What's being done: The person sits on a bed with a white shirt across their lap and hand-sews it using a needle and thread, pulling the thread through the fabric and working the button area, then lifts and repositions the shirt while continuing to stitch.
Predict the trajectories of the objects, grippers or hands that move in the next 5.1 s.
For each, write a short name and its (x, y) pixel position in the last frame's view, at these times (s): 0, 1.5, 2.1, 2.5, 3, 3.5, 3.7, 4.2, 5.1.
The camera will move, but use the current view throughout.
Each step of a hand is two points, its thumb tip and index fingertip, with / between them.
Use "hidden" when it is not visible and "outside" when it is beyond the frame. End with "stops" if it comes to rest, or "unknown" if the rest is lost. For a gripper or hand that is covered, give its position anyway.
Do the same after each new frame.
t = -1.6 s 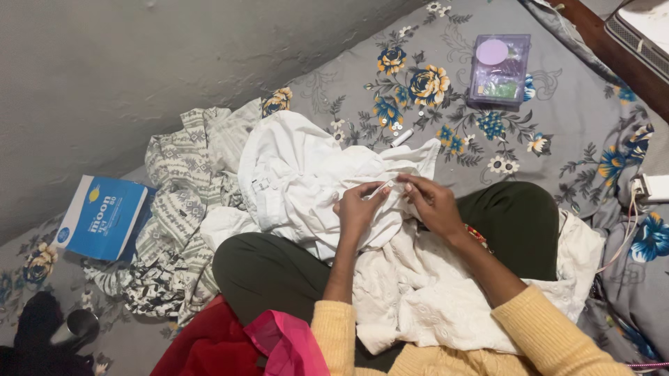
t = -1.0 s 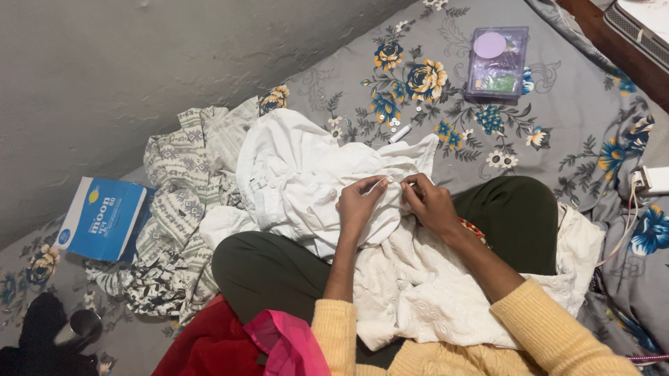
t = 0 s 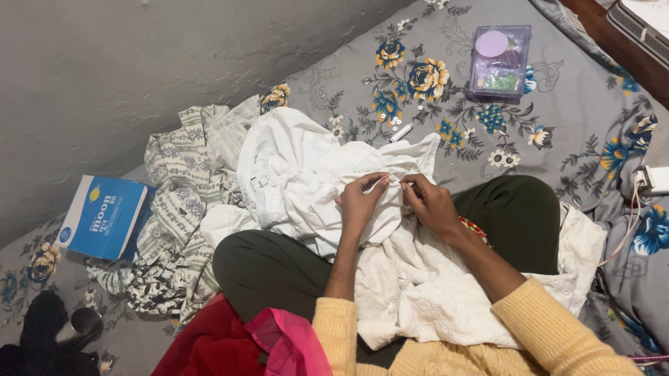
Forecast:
sewing needle with thread: (398, 182) (404, 181) (406, 168) (401, 180) (403, 178) (407, 178) (404, 179) (435, 156) (398, 194)
left hand: (388, 180)/(386, 175) (396, 185)/(397, 180) (386, 179)/(386, 176) (393, 184)/(393, 181) (400, 184)/(398, 180) (401, 183)/(399, 180) (399, 184)/(398, 181) (390, 195)/(389, 191) (386, 196)/(386, 191)
right hand: (404, 188)/(405, 182) (406, 189)/(408, 192) (414, 171)/(410, 167) (411, 176)/(404, 185) (410, 179)/(403, 180) (418, 170)/(411, 174) (410, 177)/(404, 177) (441, 154)/(442, 153) (402, 194)/(400, 196)

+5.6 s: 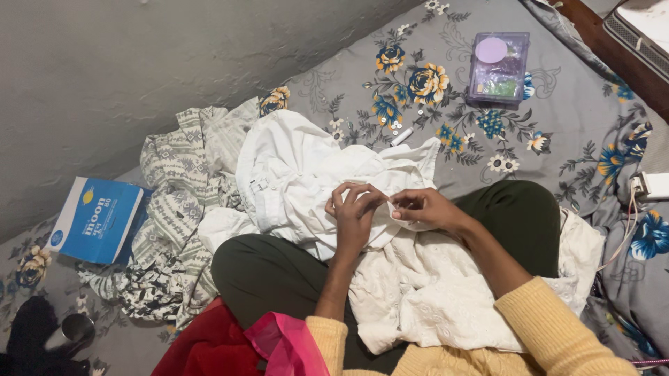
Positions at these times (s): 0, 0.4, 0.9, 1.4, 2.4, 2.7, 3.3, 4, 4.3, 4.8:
sewing needle with thread: (389, 200) (399, 197) (398, 192) (418, 171) (414, 173) (400, 187) (411, 188) (400, 195) stops
left hand: (379, 204)/(383, 199) (379, 204)/(382, 200) (382, 206)/(384, 201) (387, 206)/(389, 201) (392, 193)/(392, 188) (390, 189)/(390, 187) (392, 212)/(389, 209) (387, 198)/(385, 194) (387, 195)/(385, 193) (390, 193)/(391, 191)
right hand: (396, 214)/(390, 205) (402, 197)/(399, 198) (406, 193)/(401, 194) (419, 172)/(420, 171) (427, 172)/(429, 148) (407, 194)/(404, 189) (412, 193)/(412, 187) (405, 198)/(404, 193) stops

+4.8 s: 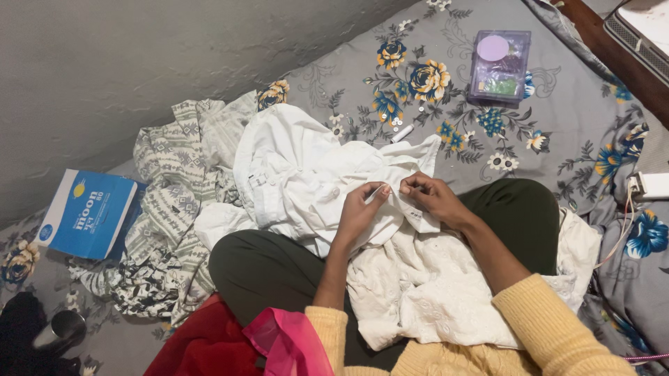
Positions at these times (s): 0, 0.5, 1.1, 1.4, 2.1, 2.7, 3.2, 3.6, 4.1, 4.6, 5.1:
sewing needle with thread: (399, 188) (395, 182) (409, 174) (393, 186) (405, 176) (442, 162) (393, 188) (415, 170) (392, 192) stops
left hand: (388, 190)/(389, 188) (390, 189)/(394, 191) (383, 186)/(379, 187) (390, 186)/(385, 187) (395, 180)/(390, 179) (378, 185)/(377, 183) (378, 186)/(378, 187) (380, 189)/(379, 189) (379, 188)/(377, 186) (378, 190)/(376, 186) (390, 200)/(389, 192)
right hand: (406, 191)/(401, 193) (403, 191)/(399, 179) (411, 182)/(417, 172) (398, 194)/(398, 185) (416, 173)/(415, 171) (454, 156)/(463, 141) (397, 193)/(397, 186) (418, 172)/(419, 169) (395, 196)/(396, 189) (394, 198)/(394, 191) (395, 195)/(403, 187)

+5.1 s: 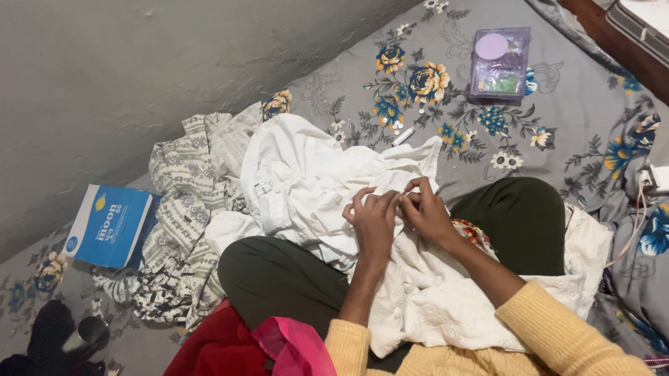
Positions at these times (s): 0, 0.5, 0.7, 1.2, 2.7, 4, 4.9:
left hand: (396, 203)/(395, 195) (395, 199)/(395, 194) (392, 198)/(391, 193) (401, 198)/(398, 191) (391, 200)/(387, 195) (391, 190)/(391, 190) (389, 194)/(394, 199)

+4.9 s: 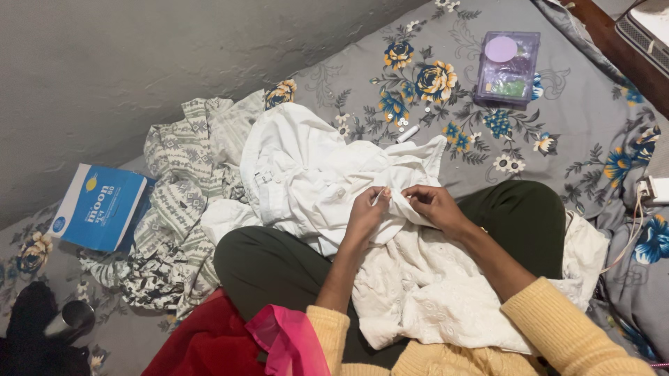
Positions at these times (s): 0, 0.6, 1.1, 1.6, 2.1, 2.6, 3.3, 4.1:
left hand: (387, 192)/(391, 197) (387, 193)/(395, 188) (391, 194)/(397, 190) (397, 198)/(397, 191) (401, 201)/(396, 193) (404, 201)/(399, 195) (398, 205)/(392, 201) (405, 200)/(401, 195)
right hand: (410, 202)/(402, 199) (410, 198)/(403, 195) (410, 199)/(402, 197) (410, 204)/(402, 198) (411, 199)/(405, 194) (407, 202)/(398, 201) (399, 205)/(405, 197) (416, 199)/(410, 186)

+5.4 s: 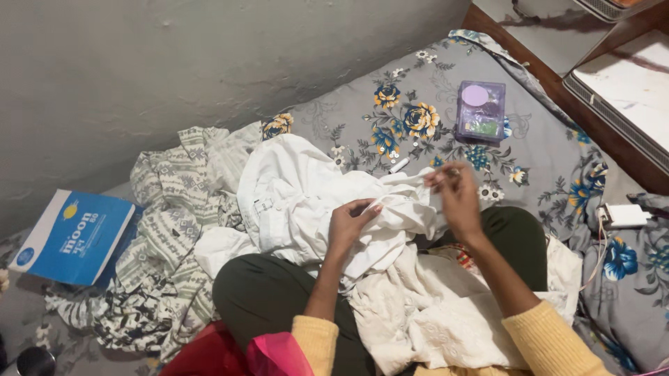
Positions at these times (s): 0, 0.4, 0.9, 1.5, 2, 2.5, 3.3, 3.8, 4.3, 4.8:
sewing needle with thread: (426, 182) (393, 213) (396, 211) (395, 206) (405, 193) (400, 199) (397, 193) (466, 172) (412, 187) (402, 197)
left hand: (378, 210)/(376, 204) (380, 208)/(381, 202) (384, 210)/(386, 201) (387, 203)/(384, 198) (394, 205)/(393, 200) (394, 206)/(397, 202) (394, 205)/(396, 200) (391, 206)/(394, 202) stops
right hand: (440, 175)/(440, 170) (399, 219)/(395, 215) (400, 216)/(397, 216) (397, 210)/(402, 208) (410, 189)/(409, 192) (407, 204)/(403, 204) (407, 182)/(404, 184) (482, 160)/(481, 161) (417, 190)/(414, 187) (407, 207)/(401, 203)

